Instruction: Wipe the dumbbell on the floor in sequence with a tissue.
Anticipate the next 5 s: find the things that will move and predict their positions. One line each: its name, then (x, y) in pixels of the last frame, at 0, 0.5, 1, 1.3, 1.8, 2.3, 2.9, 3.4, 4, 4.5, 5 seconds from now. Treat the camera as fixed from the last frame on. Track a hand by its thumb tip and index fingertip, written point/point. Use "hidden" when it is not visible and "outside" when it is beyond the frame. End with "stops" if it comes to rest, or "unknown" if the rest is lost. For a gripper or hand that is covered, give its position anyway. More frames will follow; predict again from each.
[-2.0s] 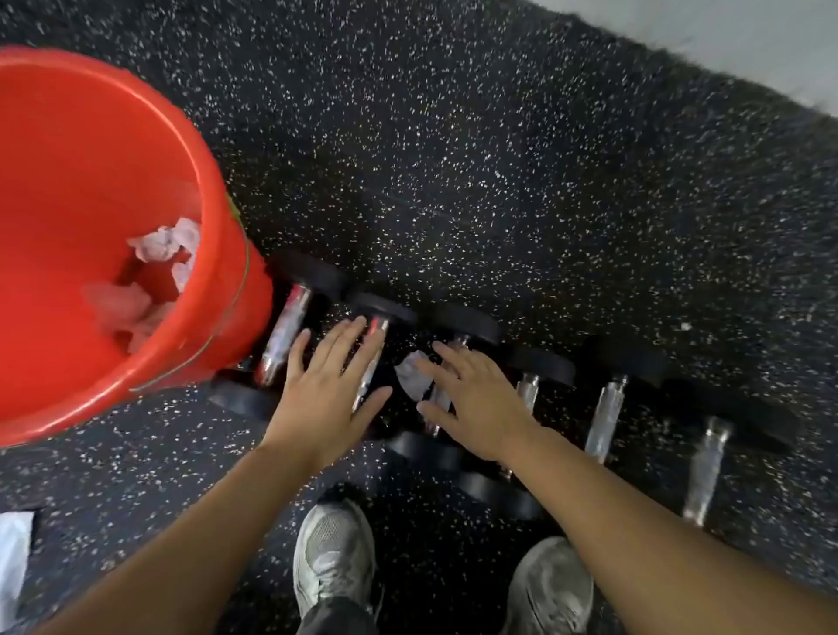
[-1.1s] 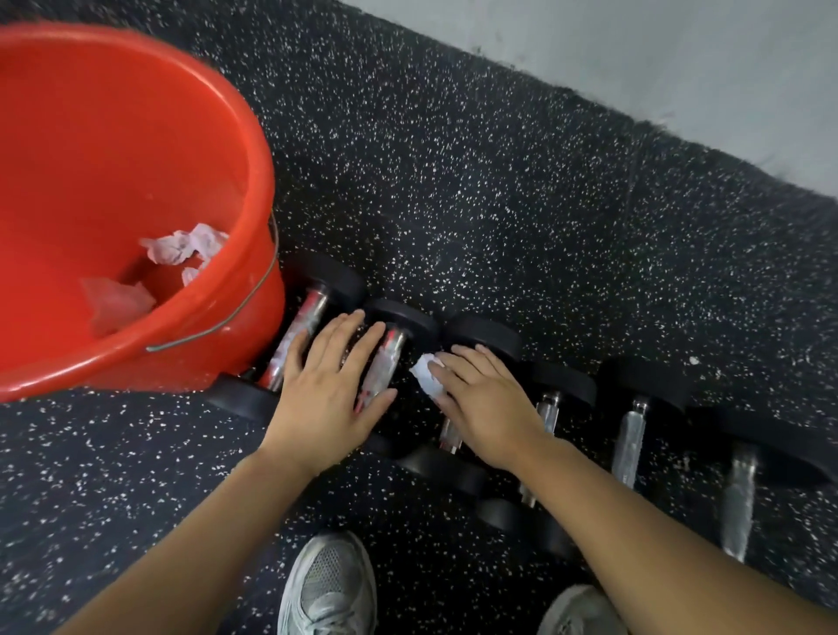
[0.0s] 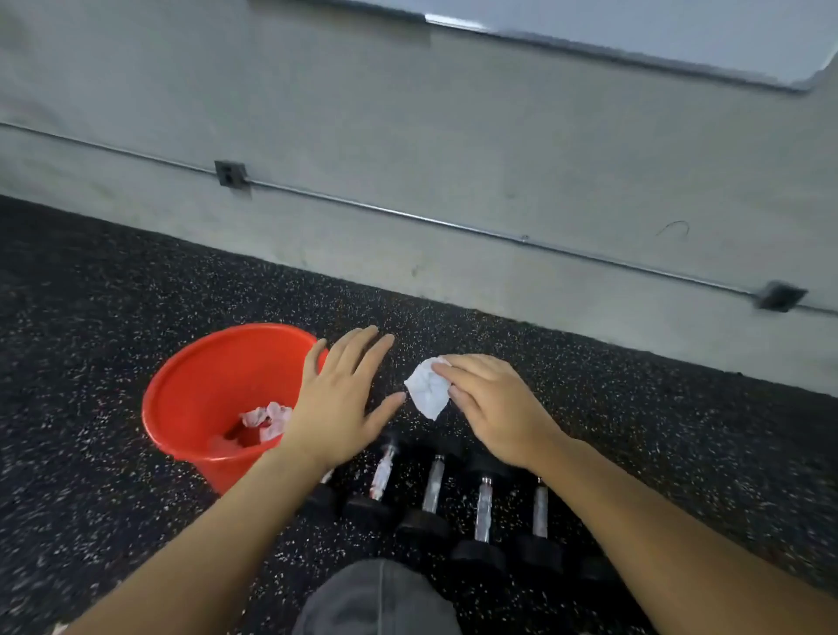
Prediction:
crumpled white tissue: (428, 388) (392, 445) (350, 452) (336, 450) (318, 472) (327, 461) (325, 466) (330, 459) (321, 470) (326, 463) (366, 435)
left hand: (401, 392)/(387, 340) (371, 457)/(361, 424) (331, 483)/(316, 459) (321, 486)/(302, 466) (321, 487)/(302, 467) (321, 489)/(303, 468) (321, 489)/(303, 469) (321, 488)/(303, 469) (321, 490)/(303, 471) (323, 489)/(304, 471) (349, 484)/(329, 464)
right hand: (455, 388)/(437, 364) (404, 443)/(394, 430) (361, 450)/(353, 438) (340, 453)/(332, 438) (326, 480)/(312, 469) (327, 458)/(321, 447) (325, 469)/(315, 458) (330, 458)/(323, 444) (324, 474)/(314, 463) (328, 460)/(320, 452) (368, 438)/(362, 427)

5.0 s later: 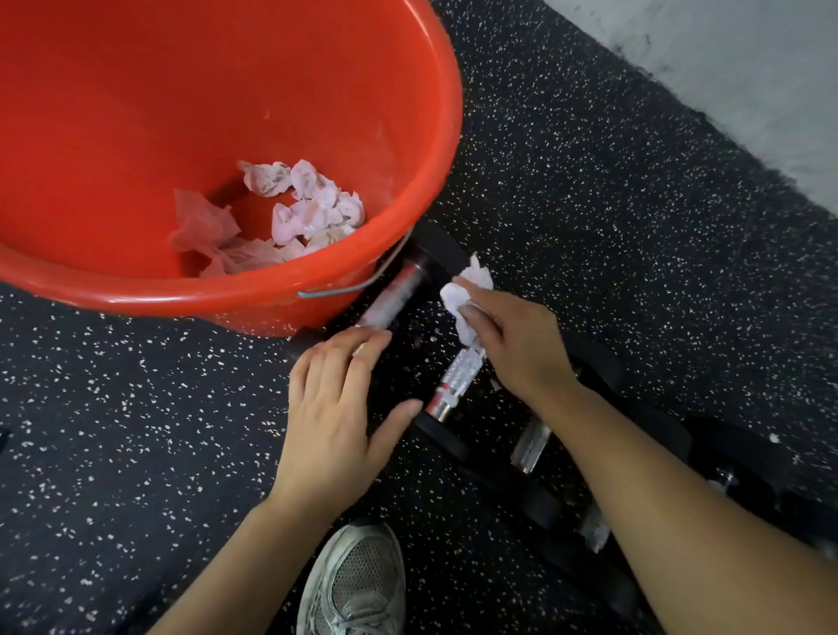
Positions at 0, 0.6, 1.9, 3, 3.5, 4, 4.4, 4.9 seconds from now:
crumpled white tissue: (463, 299) (435, 384) (444, 385) (440, 387) (437, 384) (559, 392) (522, 428) (575, 430)
left hand: (410, 393)/(379, 335) (439, 427)/(387, 348) (440, 429)/(389, 348) (436, 430)/(386, 348) (442, 430)/(389, 349) (534, 475)/(489, 374) (536, 490)/(500, 389) (536, 486)/(496, 387)
right hand: (466, 306)/(459, 279) (447, 413)/(419, 389) (450, 399)/(428, 368) (441, 400)/(422, 379) (440, 410)/(418, 387) (570, 400)/(549, 371) (538, 462)/(508, 432) (582, 443)/(570, 429)

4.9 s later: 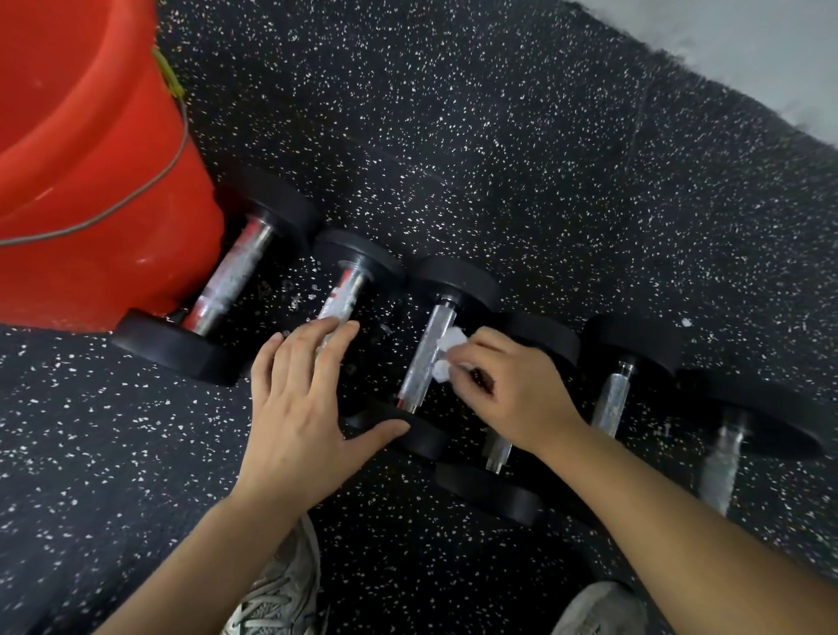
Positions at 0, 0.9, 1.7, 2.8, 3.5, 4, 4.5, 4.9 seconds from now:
crumpled white tissue: (449, 354) (448, 318) (411, 375) (417, 356) (505, 346) (502, 418) (510, 391) (525, 365)
left hand: (403, 417)/(347, 326) (401, 417)/(350, 325) (401, 419)/(348, 329) (415, 428)/(367, 329) (479, 461)/(435, 362) (503, 494)/(464, 380) stops
right hand: (456, 365)/(445, 354) (438, 335)/(437, 304) (413, 402)/(393, 382) (418, 378)/(402, 357) (510, 365)/(496, 341) (504, 450)/(481, 430) (508, 415)/(492, 399) (523, 373)/(511, 355)

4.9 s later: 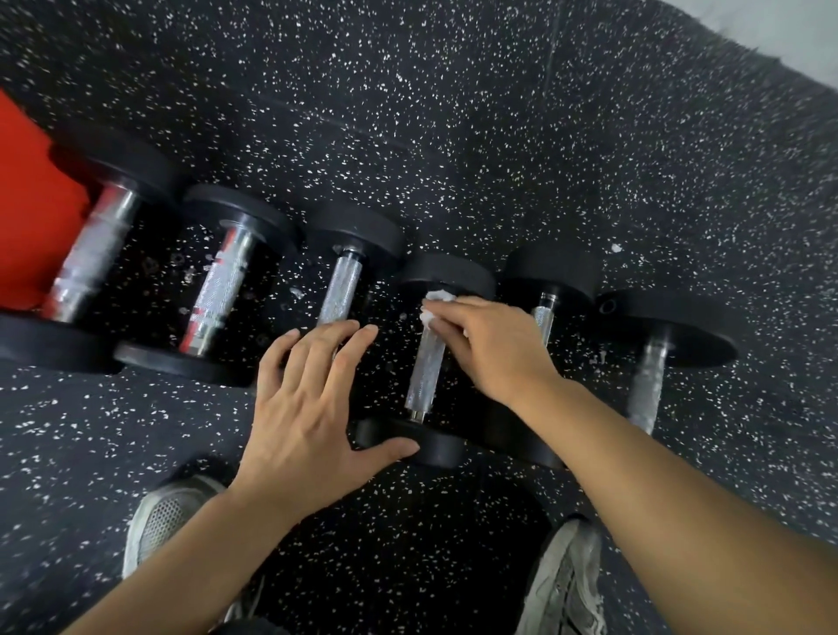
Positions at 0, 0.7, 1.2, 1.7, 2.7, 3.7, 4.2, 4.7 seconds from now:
crumpled white tissue: (435, 306) (431, 310) (437, 309) (434, 308) (549, 302) (528, 360) (520, 371) (526, 374)
left hand: (416, 439)/(363, 331) (416, 440)/(364, 329) (417, 439)/(364, 330) (415, 439)/(363, 330) (540, 437)/(513, 327) (540, 432)/(499, 335) stops
right hand: (431, 315)/(421, 298) (424, 329)/(414, 317) (433, 321)/(421, 308) (426, 330)/(413, 316) (545, 317)/(533, 300) (528, 370)/(507, 363) (524, 393)/(503, 382) (530, 386)/(510, 369)

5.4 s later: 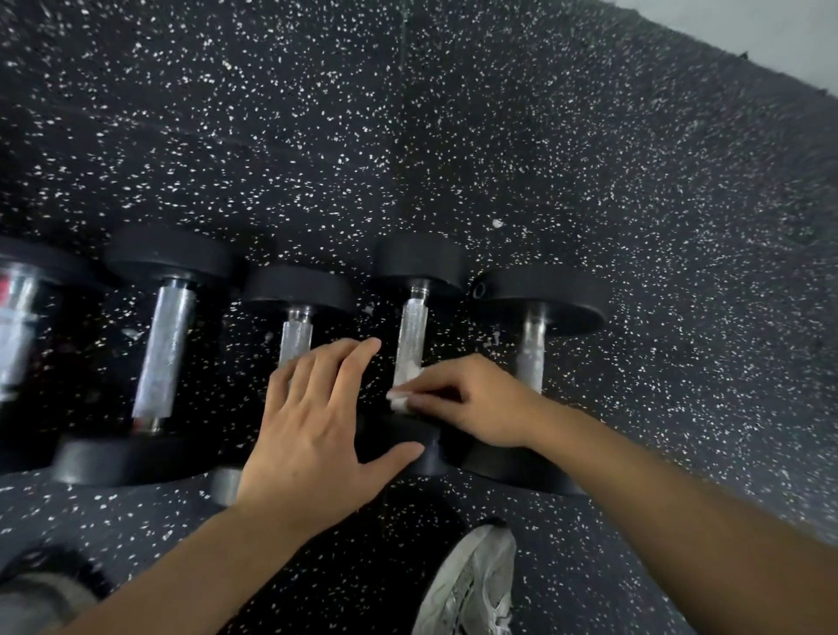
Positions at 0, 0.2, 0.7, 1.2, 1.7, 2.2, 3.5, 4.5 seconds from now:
crumpled white tissue: (405, 391) (521, 330) (536, 333) (518, 414) (515, 417) (519, 415) (536, 335) (563, 353)
left hand: (417, 443)/(370, 343) (492, 458)/(441, 351) (535, 464)/(482, 355) (536, 466)/(480, 353) (543, 471)/(474, 352) (537, 468)/(474, 355) (533, 462)/(474, 357) (530, 465)/(477, 357)
right hand: (406, 397)/(392, 389) (527, 337)/(510, 328) (545, 348)/(536, 320) (520, 415)/(504, 403) (518, 420)/(507, 414) (526, 423)/(511, 420) (543, 351)/(527, 331) (565, 372)/(557, 368)

